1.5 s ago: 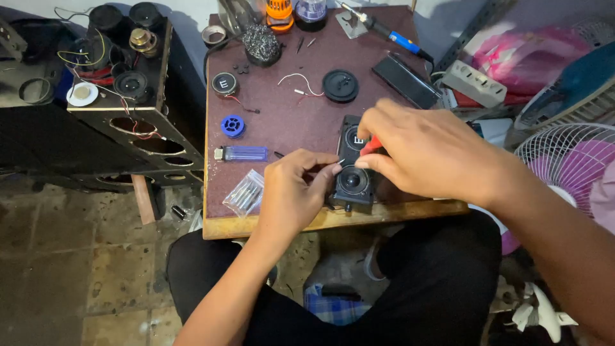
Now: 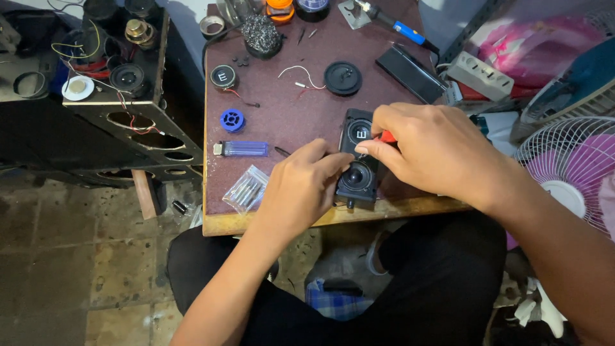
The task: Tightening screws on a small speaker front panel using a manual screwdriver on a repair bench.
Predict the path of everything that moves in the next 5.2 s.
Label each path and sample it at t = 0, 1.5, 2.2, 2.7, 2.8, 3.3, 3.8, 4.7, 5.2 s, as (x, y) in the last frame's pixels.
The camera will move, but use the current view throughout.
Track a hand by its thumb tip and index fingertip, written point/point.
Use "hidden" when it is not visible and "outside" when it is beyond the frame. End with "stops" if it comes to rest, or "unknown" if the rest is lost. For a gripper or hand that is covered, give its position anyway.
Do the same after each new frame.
red-handled screwdriver: (385, 137) (388, 164) (396, 156) stops
small silver screw: hidden (352, 162) (352, 164) (348, 164) (349, 164) (351, 171) stops
left hand: (332, 169)/(349, 158) (347, 166)/(348, 161) (345, 173)/(345, 170) (344, 175)/(342, 174) (346, 174)/(344, 172) (347, 179)/(345, 182) (348, 181)/(346, 183) (351, 185)/(351, 153) (348, 183)/(355, 168)
right hand: (364, 147)/(385, 139) (364, 162)/(358, 156) (368, 155)/(364, 150) (376, 148)/(368, 125) (377, 153)/(368, 131) stops

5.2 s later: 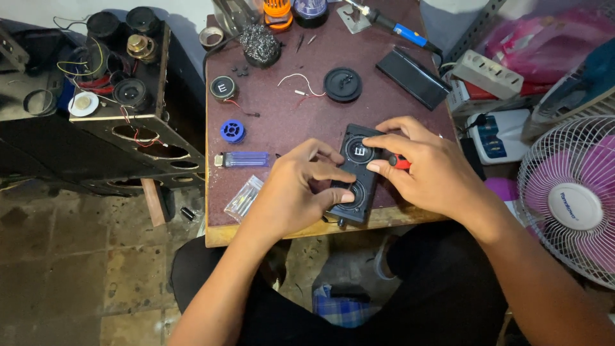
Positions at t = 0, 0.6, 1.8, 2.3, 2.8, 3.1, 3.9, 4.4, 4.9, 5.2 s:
red-handled screwdriver: (400, 162) (400, 163) (402, 160) (405, 159) (405, 159) (405, 160) (405, 143) (379, 147) (378, 149) (375, 156)
left hand: (347, 195)/(353, 180) (349, 200)/(355, 162) (352, 201)/(359, 116) (354, 204)/(367, 123) (354, 207)/(367, 128) (358, 207)/(369, 128) (356, 201)/(370, 130) (364, 210)/(372, 128) (365, 209)/(374, 129) (356, 202)/(370, 137)
right hand: (373, 163)/(365, 143) (373, 164)/(365, 142) (370, 162)/(363, 137) (372, 163)/(366, 140) (372, 162)/(366, 139) (374, 162)/(368, 141) (398, 150)/(385, 144) (368, 157)/(356, 151) (366, 159)/(354, 153) (353, 168)/(350, 134)

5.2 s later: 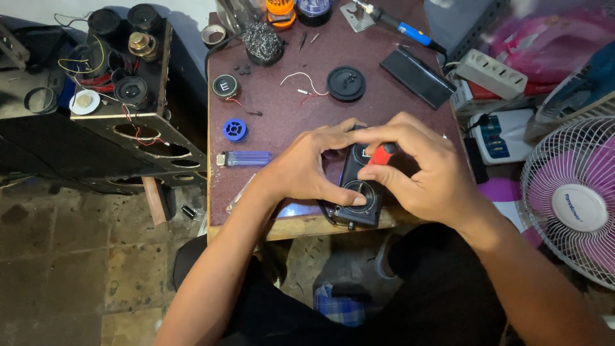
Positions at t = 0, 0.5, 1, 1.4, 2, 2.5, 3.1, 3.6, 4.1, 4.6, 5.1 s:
red-handled screwdriver: (381, 157) (374, 162) hidden hidden hidden hidden hidden (367, 164) hidden hidden hidden
right hand: (358, 169)/(355, 135) (366, 168)/(375, 161) (364, 170)/(375, 166) (365, 172)/(369, 166) (364, 170)/(375, 170) (362, 170)/(379, 169) (361, 174)/(381, 169) (361, 170)/(371, 159) (362, 170)/(374, 169) (354, 172)/(378, 167) (357, 171)/(378, 165)

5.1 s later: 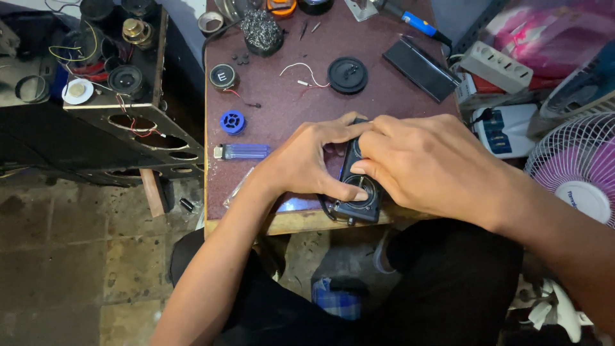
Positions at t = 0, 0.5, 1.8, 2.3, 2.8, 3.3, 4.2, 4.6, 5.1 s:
left hand: (360, 195)/(379, 126) (360, 196)/(377, 121) (359, 194)/(382, 141) (360, 195)/(379, 137) (358, 194)/(380, 129) (358, 198)/(377, 123) stops
right hand: (359, 165)/(381, 160) (364, 168)/(390, 165) (362, 169)/(376, 163) (363, 168)/(378, 163) (367, 168)/(380, 165) (375, 164)/(376, 167) (373, 163)/(379, 168) (375, 170)/(377, 172) (375, 163)/(380, 168)

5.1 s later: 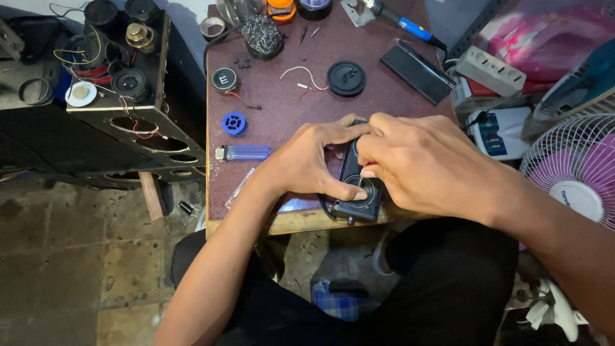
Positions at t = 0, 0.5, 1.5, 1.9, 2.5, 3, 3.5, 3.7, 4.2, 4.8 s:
small black speaker: (360, 172) (360, 172) (361, 173) (365, 172) (368, 171) (369, 171) (369, 171) (369, 171) (368, 171) (375, 174)
red-handled screwdriver: hidden hidden hidden (410, 141) (430, 152) (440, 153) (420, 177) (422, 179) (400, 212) (396, 226)
left hand: (358, 197)/(376, 124) (360, 196)/(376, 125) (358, 194)/(379, 132) (363, 198)/(375, 123) (366, 200)/(377, 152) (378, 187)/(381, 178) (340, 135)/(341, 130) (339, 128)/(340, 125) (357, 135)/(351, 137) (355, 133)/(353, 139)
right hand: (373, 162)/(379, 167) (369, 161)/(380, 166) (363, 166)/(382, 167) (395, 149)/(389, 143) (419, 157)/(416, 147) (432, 155)/(430, 147) (427, 169)/(420, 160) (435, 180)/(413, 167) (345, 229)/(394, 181) (348, 221)/(400, 181)

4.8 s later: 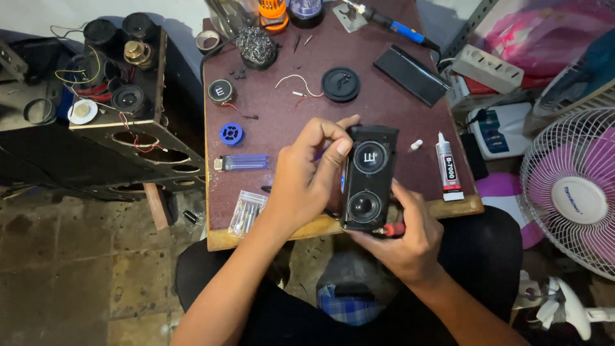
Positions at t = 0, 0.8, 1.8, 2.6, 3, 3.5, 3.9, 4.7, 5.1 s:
small black speaker: (368, 180) (364, 177) (351, 161) (347, 161) (349, 163) (339, 157) (347, 164) (336, 162) (339, 169)
red-handled screwdriver: (393, 230) (392, 229) (425, 194) (421, 175) (422, 168) (396, 182) (444, 194) (399, 151) (389, 150)
small silver screw: hidden hidden hidden hidden hidden hidden (414, 175) (368, 142) (360, 140)
left hand: (345, 140)/(344, 146) (340, 142)/(341, 147) (296, 150)/(297, 153) (304, 145)/(303, 149) (331, 146)/(331, 147) (356, 162)/(356, 167) (327, 194)/(323, 124) (342, 206)/(314, 145) (364, 205)/(317, 143)
right hand: (345, 227)/(395, 185) (345, 225)/(393, 181) (382, 212)/(392, 159) (385, 193)/(388, 142) (386, 191)/(385, 135) (362, 168)/(361, 161) (413, 185)/(417, 181) (372, 148)/(371, 145) (361, 146)/(363, 144)

